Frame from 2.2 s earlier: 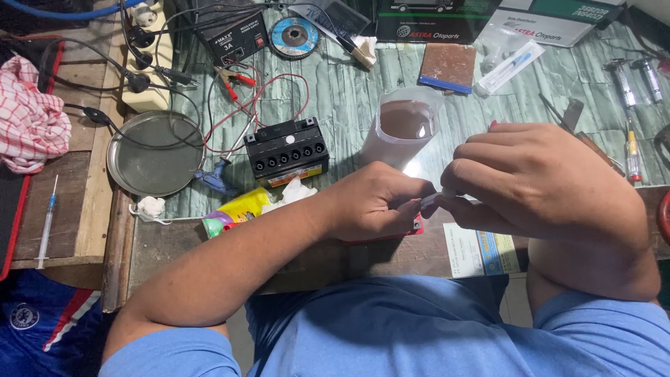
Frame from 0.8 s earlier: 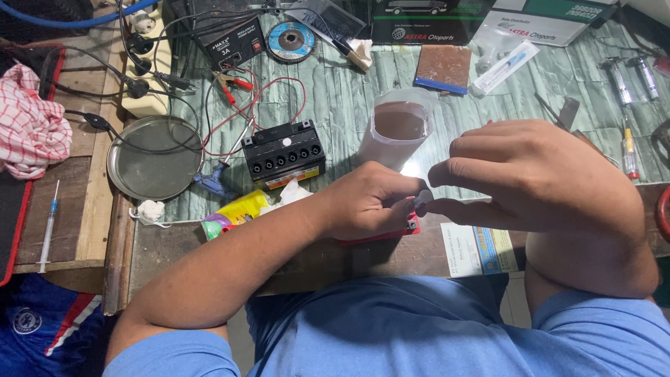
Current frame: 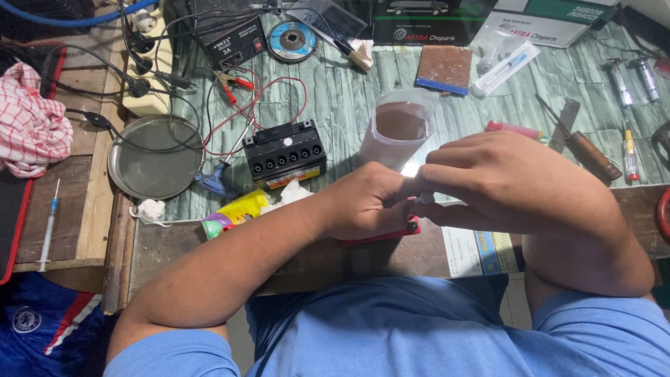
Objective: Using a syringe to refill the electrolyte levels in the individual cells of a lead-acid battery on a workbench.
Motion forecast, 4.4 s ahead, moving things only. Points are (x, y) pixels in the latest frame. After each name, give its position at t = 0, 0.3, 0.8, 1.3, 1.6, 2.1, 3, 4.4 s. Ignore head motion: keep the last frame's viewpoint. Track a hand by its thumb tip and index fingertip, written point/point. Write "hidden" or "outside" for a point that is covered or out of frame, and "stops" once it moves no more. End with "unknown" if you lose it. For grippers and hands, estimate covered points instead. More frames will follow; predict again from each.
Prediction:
left hand: (419, 209)/(421, 211) (419, 223)/(424, 211) (420, 209)/(409, 215) (422, 207)/(420, 216) (421, 207)/(415, 218) (421, 208)/(416, 218) (417, 211)/(413, 207) (384, 211)/(411, 186)
right hand: (418, 214)/(432, 191) (414, 213)/(429, 197) (419, 207)/(453, 197) (429, 202)/(460, 191) (430, 198)/(468, 191) (428, 201)/(472, 190) (422, 214)/(421, 194) (421, 210)/(414, 208)

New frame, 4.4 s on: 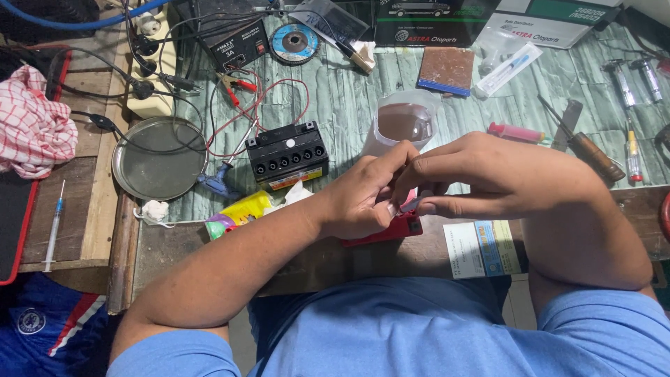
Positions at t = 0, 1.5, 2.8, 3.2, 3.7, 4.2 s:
clear plastic syringe with blue needle hub: (416, 202) (488, 104) (478, 95) (476, 96) (471, 97) (469, 100)
left hand: (386, 211)/(413, 187) (381, 198)/(382, 203) (425, 293)/(480, 252) (424, 287)/(480, 251) stops
right hand: (423, 211)/(415, 209) (559, 88)/(523, 66) (538, 71)/(519, 46) (531, 72)/(524, 47) (520, 78)/(522, 47) (514, 86)/(525, 47)

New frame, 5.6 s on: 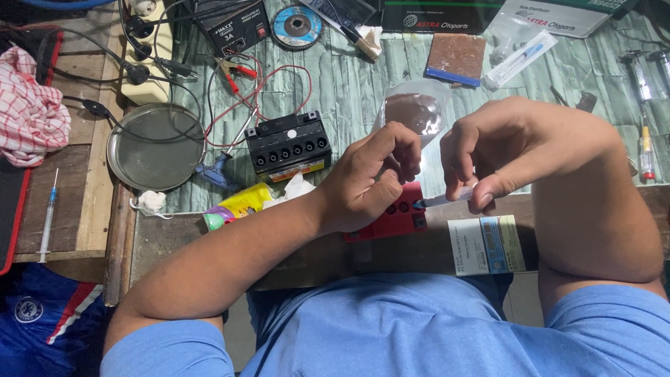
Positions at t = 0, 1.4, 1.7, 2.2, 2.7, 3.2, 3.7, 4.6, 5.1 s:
clear plastic syringe with blue needle hub: (442, 199) (417, 204) (417, 203) (418, 202) (423, 198) stops
left hand: (394, 176)/(415, 164) (398, 171)/(412, 161) (403, 183)/(406, 186) (402, 199)/(421, 199) (418, 201)/(423, 197) (419, 203)/(422, 198) (411, 204)/(421, 198) (407, 203)/(411, 191) (409, 203)/(409, 190)
right hand: (480, 204)/(473, 184) (441, 213)/(420, 201) (439, 212)/(422, 196) (437, 208)/(419, 194) (436, 205)/(432, 191) (437, 205)/(447, 188) (432, 210)/(412, 191) (427, 201)/(417, 188) (438, 197)/(431, 183)

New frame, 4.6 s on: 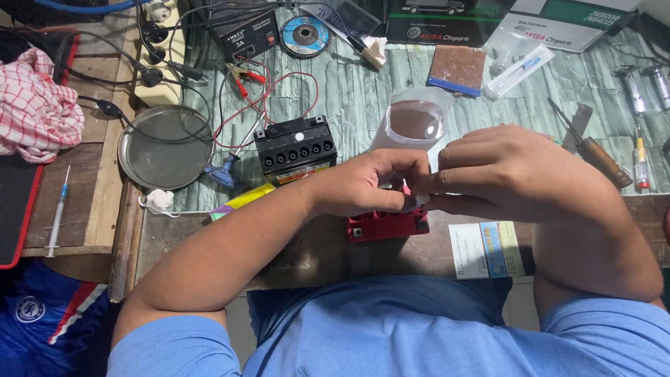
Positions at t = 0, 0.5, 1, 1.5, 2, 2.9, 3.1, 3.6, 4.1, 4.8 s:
clear plastic syringe with blue needle hub: (421, 199) (423, 197) (426, 193) (427, 197) (443, 195) (501, 91) (492, 95) (501, 128) (457, 192) (427, 199)
left hand: (410, 203)/(415, 192) (412, 203)/(413, 191) (415, 202)/(418, 193) (406, 208)/(419, 190) (406, 200)/(405, 177) (408, 197)/(392, 181) (408, 197)/(390, 184) (398, 187)/(382, 184) (395, 179)/(384, 188) (400, 179)/(415, 200)
right hand: (430, 201)/(420, 189) (441, 197)/(434, 183) (444, 190)/(437, 176) (439, 199)/(415, 202) (474, 186)/(437, 186) (568, 71)/(542, 46) (547, 80)/(541, 49) (562, 117)/(565, 88) (500, 192)/(496, 169) (452, 212)/(445, 193)

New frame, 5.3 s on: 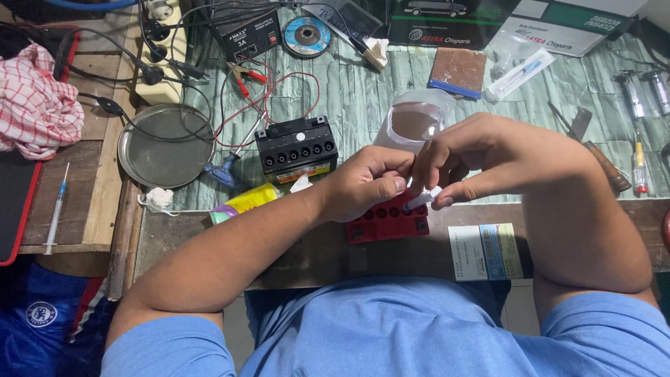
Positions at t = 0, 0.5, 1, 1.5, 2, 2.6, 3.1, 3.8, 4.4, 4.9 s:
left hand: (406, 185)/(401, 196) (409, 187)/(385, 188) (407, 193)/(386, 188) (406, 193)/(388, 189) (415, 200)/(426, 183) (426, 202)/(432, 191) (427, 201)/(431, 189) (424, 205)/(416, 191) stops
right hand: (443, 204)/(431, 190) (445, 216)/(443, 197) (429, 204)/(433, 185) (430, 205)/(425, 192) (439, 195)/(432, 185) (456, 203)/(426, 187) (473, 208)/(447, 174) (438, 203)/(419, 185) (439, 201)/(408, 185) (444, 200)/(443, 189)

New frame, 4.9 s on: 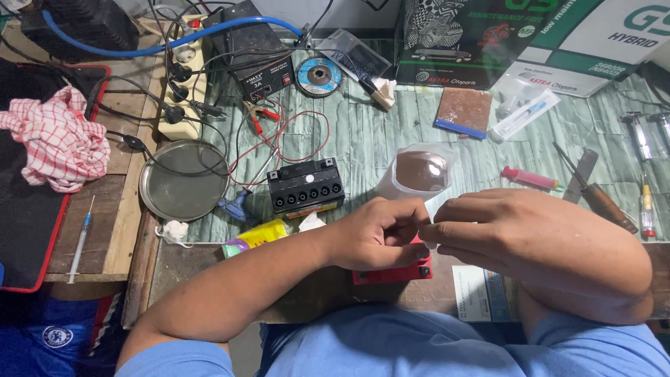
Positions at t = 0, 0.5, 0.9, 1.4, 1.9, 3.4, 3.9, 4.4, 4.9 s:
clear plastic syringe with blue needle hub: (429, 243) (429, 241) (429, 245) (425, 245) (427, 244) (434, 242) (435, 253) (464, 264) (551, 155)
left hand: (427, 254)/(418, 242) (426, 248)/(421, 240) (426, 253)/(420, 242) (426, 253)/(420, 244) (426, 251)/(412, 241) (426, 252)/(420, 246) (412, 251)/(422, 209) (400, 231)/(413, 212) (392, 232)/(382, 233)
right hand: (445, 252)/(444, 240) (450, 249)/(437, 231) (447, 258)/(433, 240) (436, 253)/(436, 239) (436, 248)/(431, 233) (457, 274)/(425, 223) (446, 251)/(419, 251) (497, 259)/(434, 253) outside/(562, 105)

